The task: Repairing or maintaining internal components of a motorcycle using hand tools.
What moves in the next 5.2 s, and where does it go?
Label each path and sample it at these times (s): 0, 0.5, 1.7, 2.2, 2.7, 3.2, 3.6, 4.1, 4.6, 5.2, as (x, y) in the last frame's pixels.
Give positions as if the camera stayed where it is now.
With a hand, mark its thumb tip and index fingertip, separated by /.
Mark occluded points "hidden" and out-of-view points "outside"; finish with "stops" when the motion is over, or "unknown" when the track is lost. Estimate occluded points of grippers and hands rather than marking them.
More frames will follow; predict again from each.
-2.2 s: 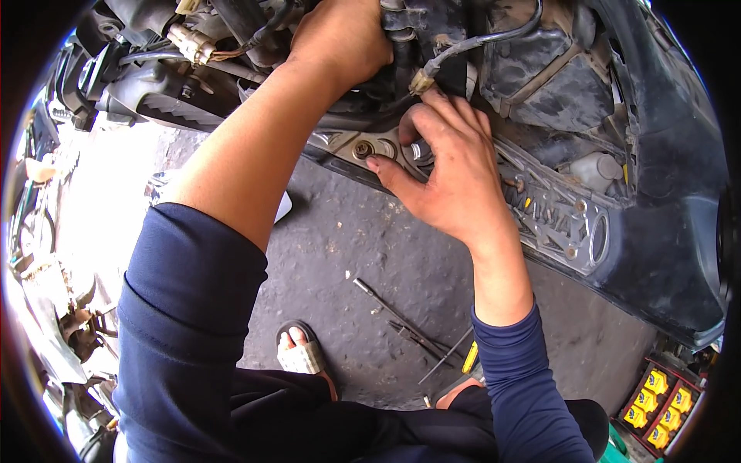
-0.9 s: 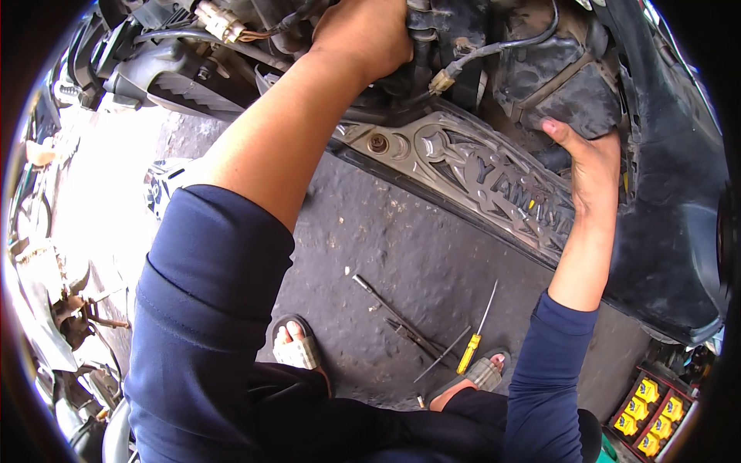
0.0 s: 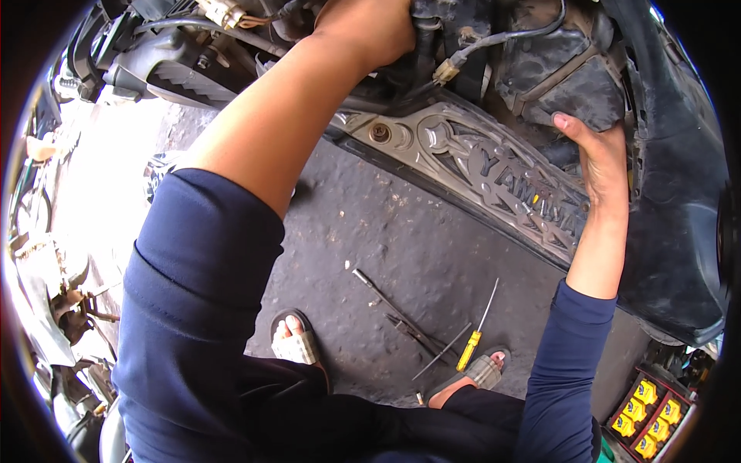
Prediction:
T-handle socket wrench: (401, 314) (401, 314) (401, 314) (401, 314) (400, 312) (490, 280) (491, 321) (545, 352) (555, 332) (534, 301)
dusty black engine cover flap: (560, 72) (560, 71) (565, 85) stops
left hand: (409, 17)/(412, 6) (407, 18)/(405, 9) (449, 43)/(443, 42) (441, 43)/(436, 39) (417, 57)/(408, 25) (426, 185)/(442, 148) (412, 100)/(416, 96) (439, 99)/(441, 87) (450, 95)/(446, 82) (463, 110)/(457, 68)
right hand: (558, 115)/(578, 75) (560, 118)/(575, 76) (561, 124)/(583, 81) (539, 156)/(565, 129) (431, 343)/(435, 335) (465, 391)/(466, 379) (484, 424)/(484, 417) (567, 422)/(569, 413) (584, 390)/(579, 379) (578, 377)/(575, 358)

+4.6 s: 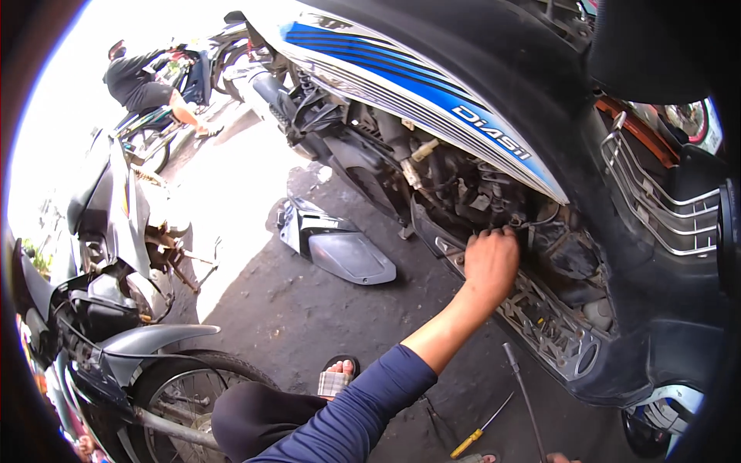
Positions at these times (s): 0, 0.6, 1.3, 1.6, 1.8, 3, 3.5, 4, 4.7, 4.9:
T-handle socket wrench: (529, 407) (520, 383) (521, 397) (523, 416) (532, 410) (537, 417) (535, 413) (435, 280) (392, 247) (389, 247)
left hand: (504, 244)/(504, 235) (509, 254)/(512, 227) (517, 289)/(521, 260) (495, 256)/(493, 238) (497, 237)/(496, 233) (506, 265)/(501, 230) (517, 257)/(512, 228) (458, 272)/(461, 299) (414, 256)/(410, 266) (428, 257)/(417, 264)
right hand: outside/(544, 461) (541, 455)/(546, 445) (545, 460)/(548, 453) outside outside outside outside (503, 378)/(507, 374) (506, 244)/(508, 255) (510, 247)/(513, 252)

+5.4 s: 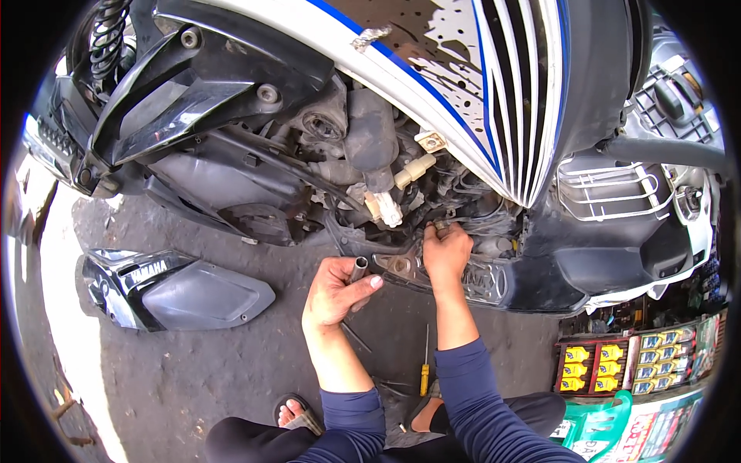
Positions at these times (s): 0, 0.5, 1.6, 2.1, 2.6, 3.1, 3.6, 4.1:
T-handle socket wrench: (352, 301) (395, 298) (437, 302) (430, 291) (424, 285) (412, 284) (405, 293) (405, 304)
left hand: (380, 279)/(364, 290) (432, 261)/(423, 275) (417, 278)/(405, 290) (430, 285)/(418, 289) (426, 283)/(411, 290) (416, 285)/(400, 291) (414, 286)/(413, 299) (411, 279)/(411, 293)
right hand: (430, 223)/(439, 233) (437, 288)/(432, 293) (452, 358)/(436, 350) (432, 333)/(425, 321) (433, 327)/(417, 314) (411, 326)/(401, 321) (419, 339)/(397, 348) (403, 345)/(385, 346)

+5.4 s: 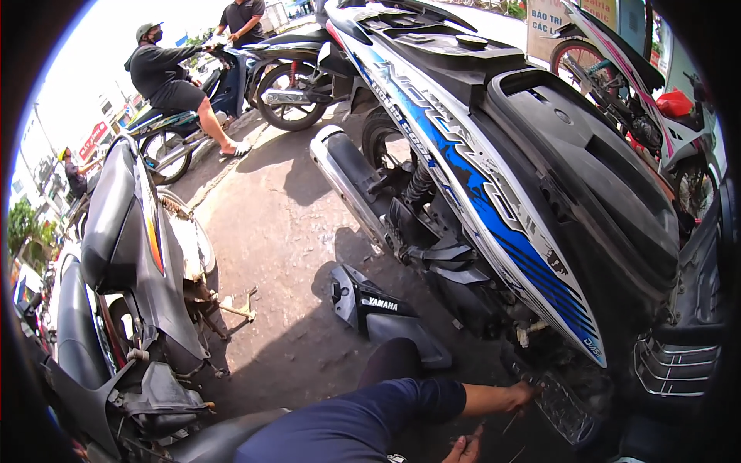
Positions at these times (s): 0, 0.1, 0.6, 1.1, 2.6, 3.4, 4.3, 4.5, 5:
left hand: (547, 378)/(536, 387) (547, 377)/(535, 385) (547, 379)/(544, 392) (535, 414)/(527, 421) (538, 398)/(527, 415) (532, 406)/(524, 417) (535, 401)/(526, 413) (532, 400)/(524, 411) (536, 391)/(527, 402)
right hand: (472, 437)/(473, 432) (494, 441)/(492, 440) (500, 434)/(508, 434) (519, 440)/(511, 431) (510, 428)/(489, 430) (505, 433)/(501, 439) (505, 440)/(492, 436) (492, 447)/(488, 451) (462, 438)/(465, 440)

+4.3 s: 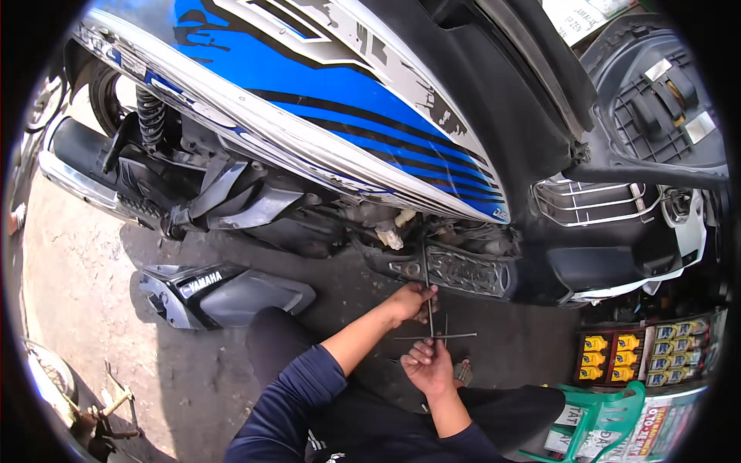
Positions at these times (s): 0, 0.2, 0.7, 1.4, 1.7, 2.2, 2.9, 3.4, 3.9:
right hand: (439, 338)/(423, 343) (433, 353)/(431, 357) (399, 366)/(402, 365) (439, 339)/(421, 343) (421, 345)/(430, 331) (441, 336)/(443, 327) (431, 341)/(422, 348) stops

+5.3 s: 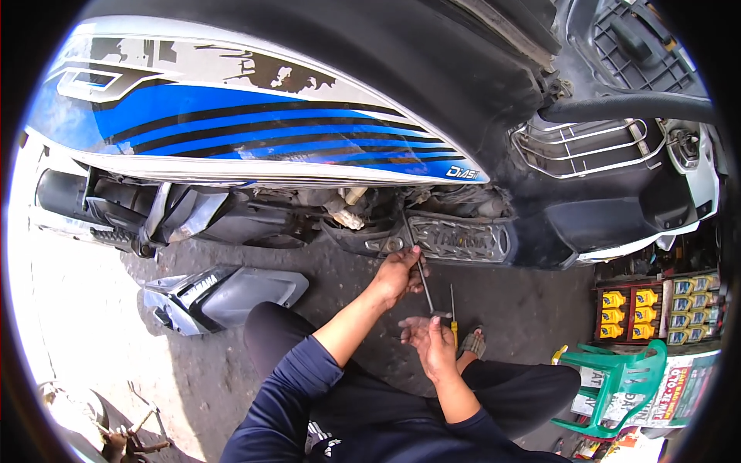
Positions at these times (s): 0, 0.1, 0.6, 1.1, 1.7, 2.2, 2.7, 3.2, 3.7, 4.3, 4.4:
T-handle socket wrench: (420, 269) (422, 268) (416, 267) (416, 270) (412, 266) (411, 263) (406, 258) (408, 260) (416, 260) (447, 265) (442, 259)
left hand: (419, 245)/(424, 259) (419, 245)/(425, 258) (417, 246)/(422, 261) (417, 269)/(422, 280) (411, 271)/(417, 287) (358, 281)/(369, 310) (359, 283)/(367, 307) (374, 285)/(381, 308) (408, 302)/(404, 300) (413, 204)/(404, 175) (410, 190)/(402, 161)
right hand: (438, 316)/(414, 324) (437, 315)/(411, 326) (434, 314)/(422, 309) (431, 312)/(418, 315) (431, 301)/(407, 315) (426, 312)/(416, 331) (411, 286)/(415, 296) (411, 283)/(408, 294) (429, 296)/(432, 301) (445, 331)/(438, 321) (442, 325)/(434, 315)

